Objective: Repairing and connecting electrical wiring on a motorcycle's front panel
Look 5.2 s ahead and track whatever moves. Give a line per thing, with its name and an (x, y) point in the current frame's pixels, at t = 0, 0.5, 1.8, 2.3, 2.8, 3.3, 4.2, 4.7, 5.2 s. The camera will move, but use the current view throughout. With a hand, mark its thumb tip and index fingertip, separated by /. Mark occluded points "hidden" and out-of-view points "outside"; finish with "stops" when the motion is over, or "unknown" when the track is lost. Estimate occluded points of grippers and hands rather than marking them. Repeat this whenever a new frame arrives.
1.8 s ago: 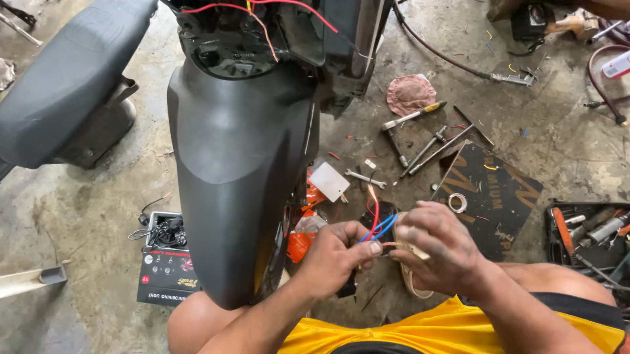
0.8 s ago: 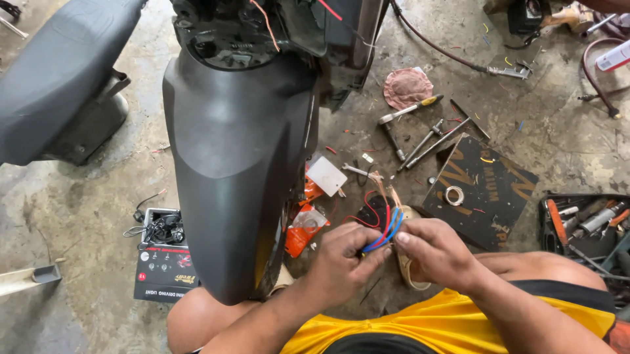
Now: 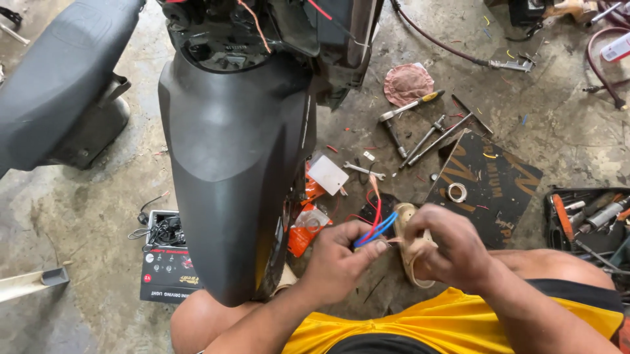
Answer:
relay harness with red, blue and yellow wires: (372, 234) (369, 234) (370, 238) (372, 242) (371, 243) (372, 241) (390, 255) (386, 250) (383, 248)
left hand: (385, 245)/(380, 247) (383, 247)/(374, 251) (385, 250)/(378, 253) (385, 252)/(382, 251) (384, 252)/(383, 243) (384, 252)/(380, 247) (407, 282)/(398, 255) (388, 250)/(387, 255) (389, 250)/(389, 252)
right hand: (420, 246)/(412, 240) (416, 248)/(406, 244) (396, 258)/(405, 232) (408, 262)/(403, 239) (411, 252)/(403, 251) (412, 242)/(398, 247) (409, 240)/(402, 243) (407, 236)/(399, 239) (402, 234)/(399, 241)

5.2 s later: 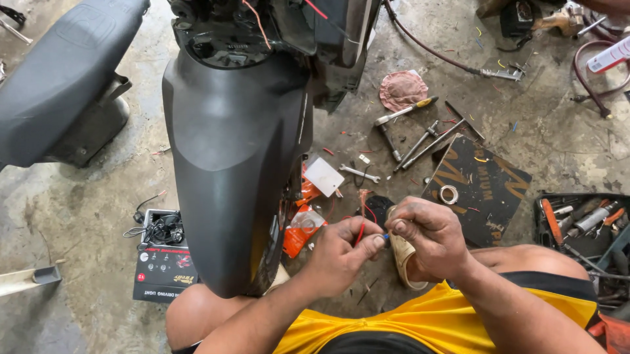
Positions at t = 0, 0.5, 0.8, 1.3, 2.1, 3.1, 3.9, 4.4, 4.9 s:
relay harness with red, blue and yellow wires: (375, 237) (372, 250) (376, 258) (360, 244) (374, 254) (378, 253) (362, 253) stops
left hand: (381, 240)/(382, 242) (384, 254)/(383, 255) (382, 263)/(386, 256) (379, 252)/(372, 256) (384, 256)/(384, 253) (386, 254)/(386, 251) (384, 256)/(382, 258) (384, 256)/(382, 258) (382, 251)/(382, 252)
right hand: (393, 223)/(391, 230) (397, 253)/(396, 244) (391, 254)/(402, 261) (392, 251)/(387, 245) (391, 247)/(407, 265) (394, 254)/(408, 265) (400, 255)/(396, 242) (394, 268)/(396, 236) (412, 263)/(402, 239)

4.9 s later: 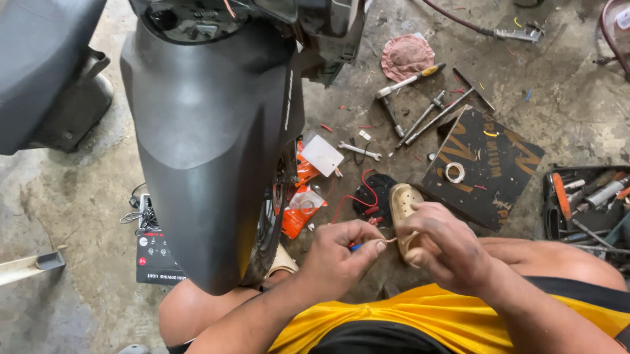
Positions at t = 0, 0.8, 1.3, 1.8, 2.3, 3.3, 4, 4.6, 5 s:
relay harness with red, blue and yellow wires: (358, 245) (362, 241) (359, 242) (381, 227) (363, 268) (373, 281) (390, 269) (381, 244) (364, 219)
left hand: (381, 244)/(382, 244) (385, 244)/(384, 244) (380, 241)/(381, 245) (379, 228)/(388, 218) (384, 244)/(386, 245) (395, 259)/(392, 259) (392, 261)/(402, 258) (388, 239)/(378, 243) (384, 237)/(392, 230)
right hand: (414, 258)/(403, 230) (403, 246)/(396, 239) (414, 250)/(409, 206) (410, 219)/(414, 221) (511, 261)/(479, 250) (415, 251)/(408, 253) (415, 255)/(414, 253) (403, 243)/(411, 244) (393, 221)/(404, 221)

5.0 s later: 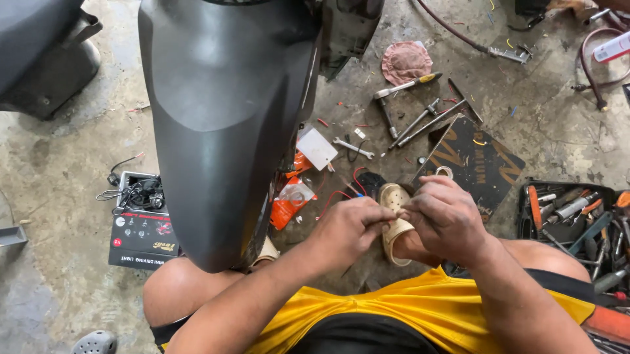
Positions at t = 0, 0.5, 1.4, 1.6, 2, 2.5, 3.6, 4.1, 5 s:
relay harness with red, blue and yellow wires: (369, 206) (386, 203) (387, 225) (384, 225) (387, 234) (397, 214) (392, 182) (371, 209) (387, 278)
left hand: (387, 225)/(395, 219) (383, 225)/(384, 219) (396, 236)/(389, 232) (387, 225)/(378, 222) (390, 226)/(387, 228) (393, 225)/(401, 216) (377, 226)/(326, 142) (362, 225)/(365, 223) (375, 288)/(402, 241)
right hand: (400, 209)/(410, 210) (388, 225)/(397, 228) (414, 224)/(418, 234) (408, 226)/(418, 235) (417, 217)/(421, 222) (402, 209)/(411, 214) (384, 210)/(390, 207) (425, 227)/(422, 213) (462, 300)/(439, 273)

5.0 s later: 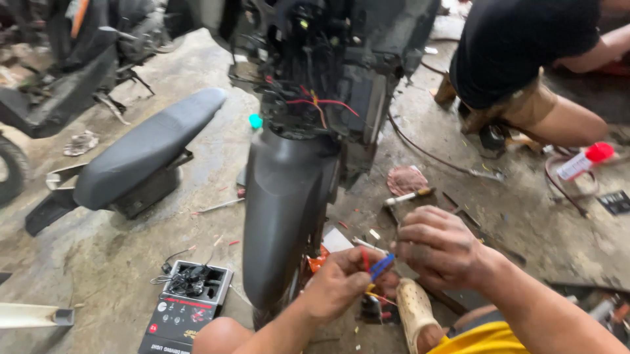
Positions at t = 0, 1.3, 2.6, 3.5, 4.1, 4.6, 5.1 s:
relay harness with red, blue and yellow wires: (375, 269) (369, 302) (313, 240) (335, 243) (311, 237) (269, 154) (277, 148)
left hand: (369, 280)/(389, 263) (392, 291)/(383, 293) (316, 257)/(315, 240) (341, 255)/(344, 250) (317, 242)/(319, 239) (271, 155)/(272, 150) (284, 145)/(281, 145)
right hand: (409, 260)/(398, 252) (440, 282)/(416, 275) (334, 273)/(328, 257) (340, 232)/(342, 239) (322, 270)/(322, 269) (309, 174)/(307, 145) (294, 135)/(291, 118)

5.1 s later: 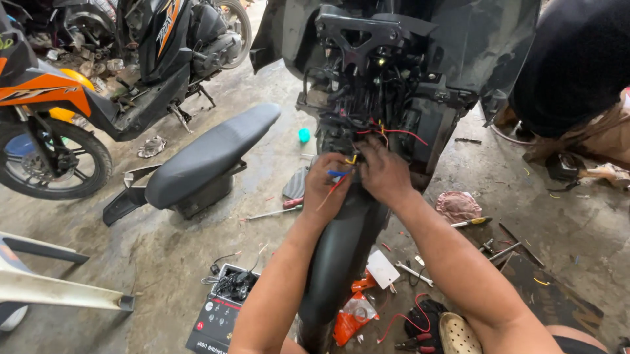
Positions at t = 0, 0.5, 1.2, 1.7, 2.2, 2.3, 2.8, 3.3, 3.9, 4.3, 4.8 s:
relay harness with red, blue and yellow wires: (344, 171) (350, 172) (353, 169) (353, 169) (353, 169) (353, 169) (353, 169) (354, 168) (344, 153) (356, 160) (401, 235)
left hand: (353, 170)/(350, 170) (354, 174)/(350, 174) (296, 242)/(271, 226) (338, 295)/(328, 288) (412, 278)/(404, 276) (419, 265)/(409, 264) (385, 250)/(381, 251) (343, 209)/(339, 198) (336, 142)/(349, 133) (343, 149)/(344, 152) (388, 223)/(388, 221)
right hand: (359, 159)/(358, 143) (377, 191)/(378, 163) (480, 290)/(471, 253) (417, 304)/(404, 269) (402, 289)/(405, 273) (397, 282)/(395, 273) (399, 204)/(394, 197) (356, 175)/(352, 166) (342, 159)/(340, 153) (351, 168)/(351, 158) (394, 210)/(381, 218)

